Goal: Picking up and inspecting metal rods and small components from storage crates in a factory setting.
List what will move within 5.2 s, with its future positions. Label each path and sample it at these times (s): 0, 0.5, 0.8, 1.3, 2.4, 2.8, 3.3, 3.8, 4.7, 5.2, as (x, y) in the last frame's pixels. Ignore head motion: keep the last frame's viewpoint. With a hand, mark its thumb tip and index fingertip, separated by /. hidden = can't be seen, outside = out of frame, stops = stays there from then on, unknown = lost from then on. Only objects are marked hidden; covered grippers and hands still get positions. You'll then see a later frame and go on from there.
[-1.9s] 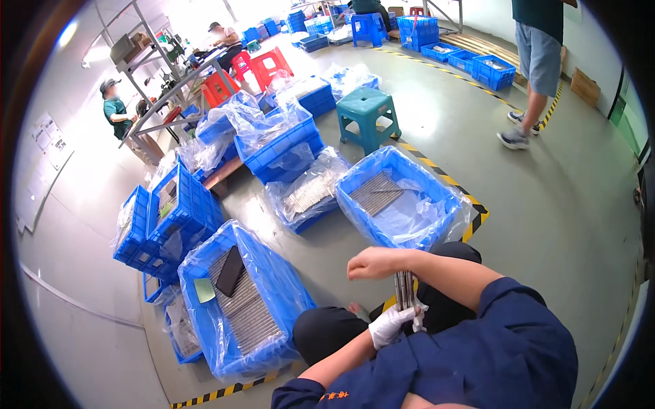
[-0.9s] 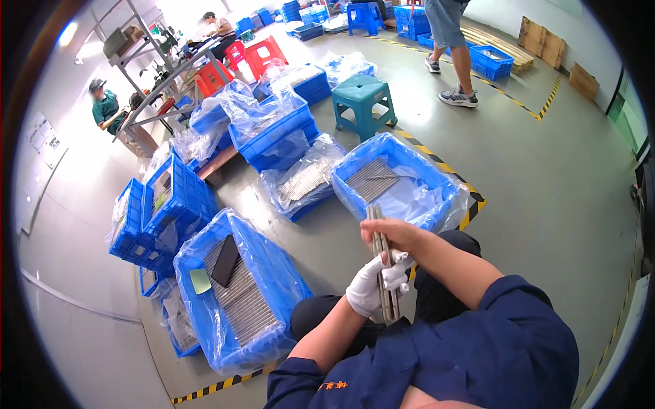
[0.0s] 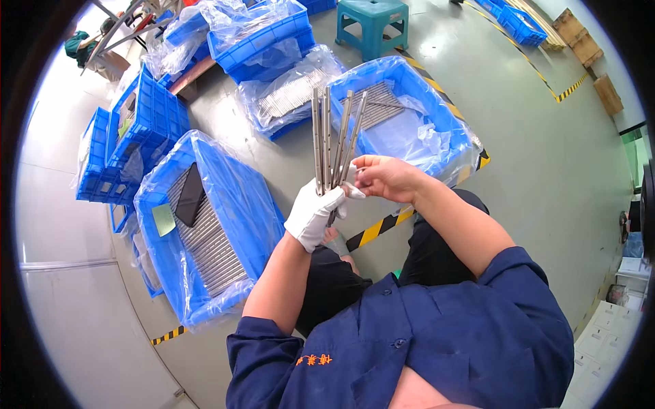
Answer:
bundle of metal rods: (332, 155) (334, 154) (345, 158) (348, 162) (368, 171) (373, 174) (385, 186) (395, 193) (397, 195) (391, 194)
small metal ring gauge: (360, 174) (368, 153) (380, 136) (401, 116) (417, 134) (431, 113) (424, 135) (432, 146) (423, 142) (422, 153)
left hand: (345, 186)/(350, 176) (347, 190)/(352, 172) (353, 192)/(356, 180) (353, 195)/(358, 182) (364, 208)/(362, 201) (369, 207)/(366, 210) (369, 207)/(368, 223) (377, 216)/(374, 228) (378, 212)/(381, 228) (374, 214)/(376, 222)
right hand: (358, 174)/(350, 166) (367, 155)/(356, 142) (379, 137)/(367, 123) (410, 112)/(392, 101) (422, 149)/(405, 123) (432, 119)/(418, 105) (426, 145)/(413, 128) (434, 158)/(423, 140) (427, 152)/(413, 132) (430, 166)/(417, 141)

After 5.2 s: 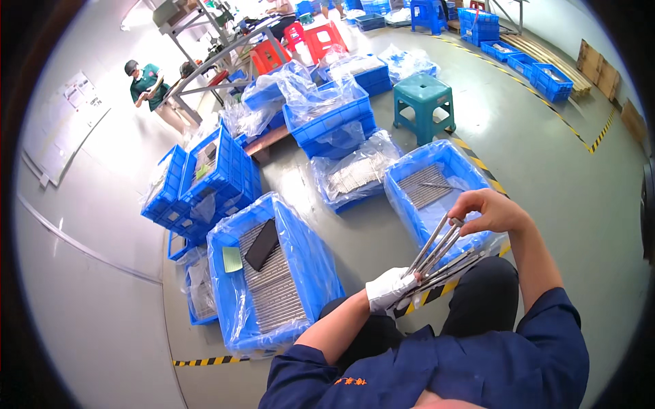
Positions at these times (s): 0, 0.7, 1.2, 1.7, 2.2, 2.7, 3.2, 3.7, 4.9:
bundle of metal rods: (435, 260) (440, 257) (437, 261) (436, 261) (389, 234) (397, 265) (416, 219) (390, 236) (392, 238)
small metal ring gauge: (457, 223) (458, 211) (453, 218) (456, 217) (459, 216) (448, 219) (438, 222) (428, 225) (429, 195)
left hand: (420, 276)/(422, 284) (428, 273)/(425, 287) (427, 275)/(423, 288) (424, 276)/(423, 283) (406, 255)/(409, 260) (390, 251)/(404, 266) (387, 228)/(407, 231) (394, 248)/(403, 258) (398, 259)/(401, 255)
right hand: (463, 233)/(453, 214) (460, 216)/(452, 207) (450, 230)/(446, 216) (444, 220)/(441, 218) (452, 197)/(451, 203) (401, 253)/(403, 252) (399, 228)/(402, 233) (424, 201)/(416, 212) (430, 199)/(422, 187)

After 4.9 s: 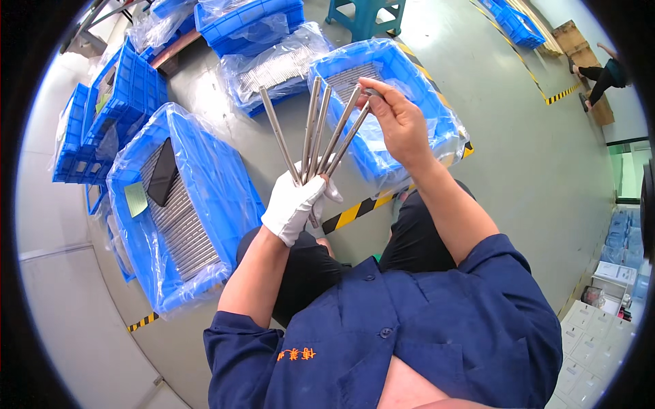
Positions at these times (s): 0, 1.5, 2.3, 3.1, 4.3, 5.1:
bundle of metal rods: (317, 148) (352, 158) (363, 177) (369, 180) (382, 197) (289, 152)
small metal ring gauge: (372, 94) (416, 122) (402, 134) (410, 128) (396, 120) (427, 89)
left hand: (327, 177)/(330, 170) (346, 183)/(342, 195) (354, 198)/(350, 210) (359, 207)/(349, 218) (375, 219)/(366, 223) (256, 193)/(258, 170)
right hand: (374, 99)/(362, 82) (418, 131)/(406, 109) (405, 146)/(391, 126) (414, 141)/(397, 119) (406, 132)/(387, 114) (429, 91)/(416, 82)

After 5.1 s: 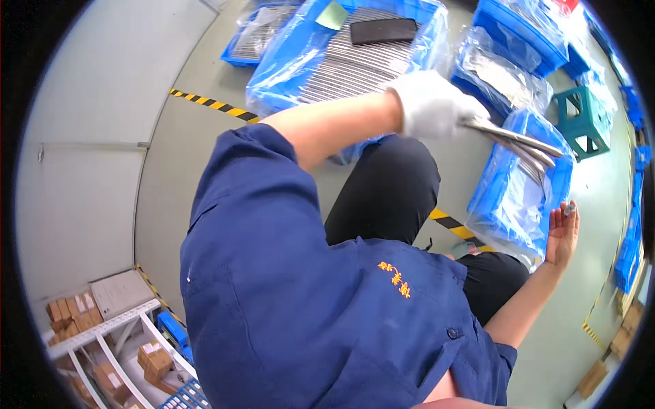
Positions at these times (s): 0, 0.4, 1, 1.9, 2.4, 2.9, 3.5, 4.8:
bundle of metal rods: (507, 138) (350, 64) (359, 71) hidden hidden hidden hidden hidden
small metal ring gauge: (569, 209) (558, 202) (554, 204) (552, 202) (550, 199) (547, 197) (548, 198) hidden
left hand: (462, 127)/(476, 119) (318, 68)/(331, 55) (342, 80)/(362, 60) (360, 57)/(367, 37) (379, 43)/(380, 16) (390, 47)/(373, 27) (345, 18)/(330, 1) (482, 225)/(481, 220)
right hand: (569, 211)/(568, 198) (562, 204)/(561, 195) (557, 203)/(556, 198) (554, 201)/(553, 195) (550, 201)/(550, 194) (548, 199)/(548, 192) (548, 199)/(548, 193) (533, 216)/(536, 210)

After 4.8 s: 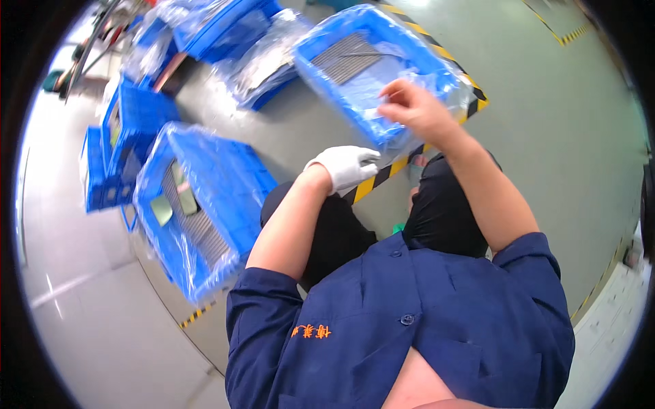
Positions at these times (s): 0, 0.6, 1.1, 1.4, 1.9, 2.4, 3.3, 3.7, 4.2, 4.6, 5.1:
small metal ring gauge: hidden (338, 253) (397, 162) (411, 139) (423, 118) (417, 112) (413, 114) (413, 113) (413, 109) hidden hidden
bundle of metal rods: hidden hidden hidden hidden hidden (371, 66) (369, 71) (372, 74) (366, 61) (358, 72) (358, 208)
left hand: (375, 169)/(376, 161) (383, 140)/(383, 135) (381, 143)/(381, 136) (367, 122)/(368, 113) (359, 57)/(360, 56) (361, 78)/(358, 79) (352, 82)/(347, 72) (356, 86)/(351, 82) (351, 61)/(348, 64) (331, 64)/(327, 65) (331, 149)/(343, 141)
right hand: (380, 113)/(380, 101) (362, 255)/(345, 222) (300, 318)/(260, 336) (356, 182)/(337, 155) (416, 132)/(413, 102) (412, 125)/(411, 96) (409, 123)/(406, 102) (409, 123)/(406, 102) (411, 121)/(407, 100) (420, 90)/(417, 89) (329, 194)/(332, 203)

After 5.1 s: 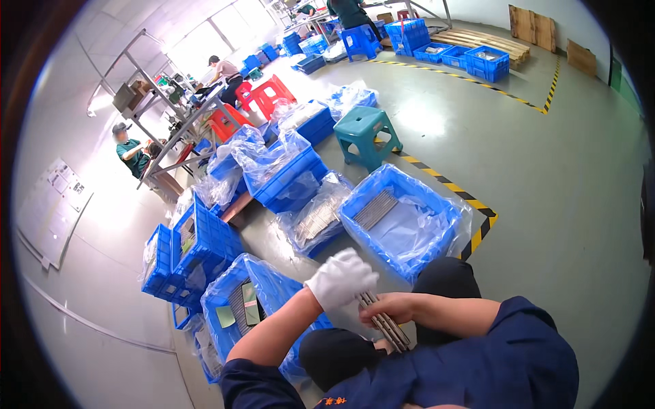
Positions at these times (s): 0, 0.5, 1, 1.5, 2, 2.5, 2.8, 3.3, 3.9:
bundle of metal rods: (382, 319) (383, 334) (361, 263) (354, 265) (359, 270) (360, 282) (371, 281) (345, 273) (390, 305)
left hand: (361, 281)/(368, 276) (361, 284)/(386, 276) (373, 280)/(381, 284) (364, 281)/(370, 279) (366, 283)/(371, 286) (356, 295)/(383, 293) (361, 302)/(388, 303) (348, 274)/(364, 274) (398, 318)/(409, 316)
right hand: (362, 312)/(364, 319) (366, 330)/(369, 338) (344, 265)/(346, 266) (346, 261)/(339, 263) (352, 264)/(346, 264) (355, 251)/(344, 260) (363, 229)/(354, 239) (361, 291)/(352, 290) (370, 288)/(371, 296)

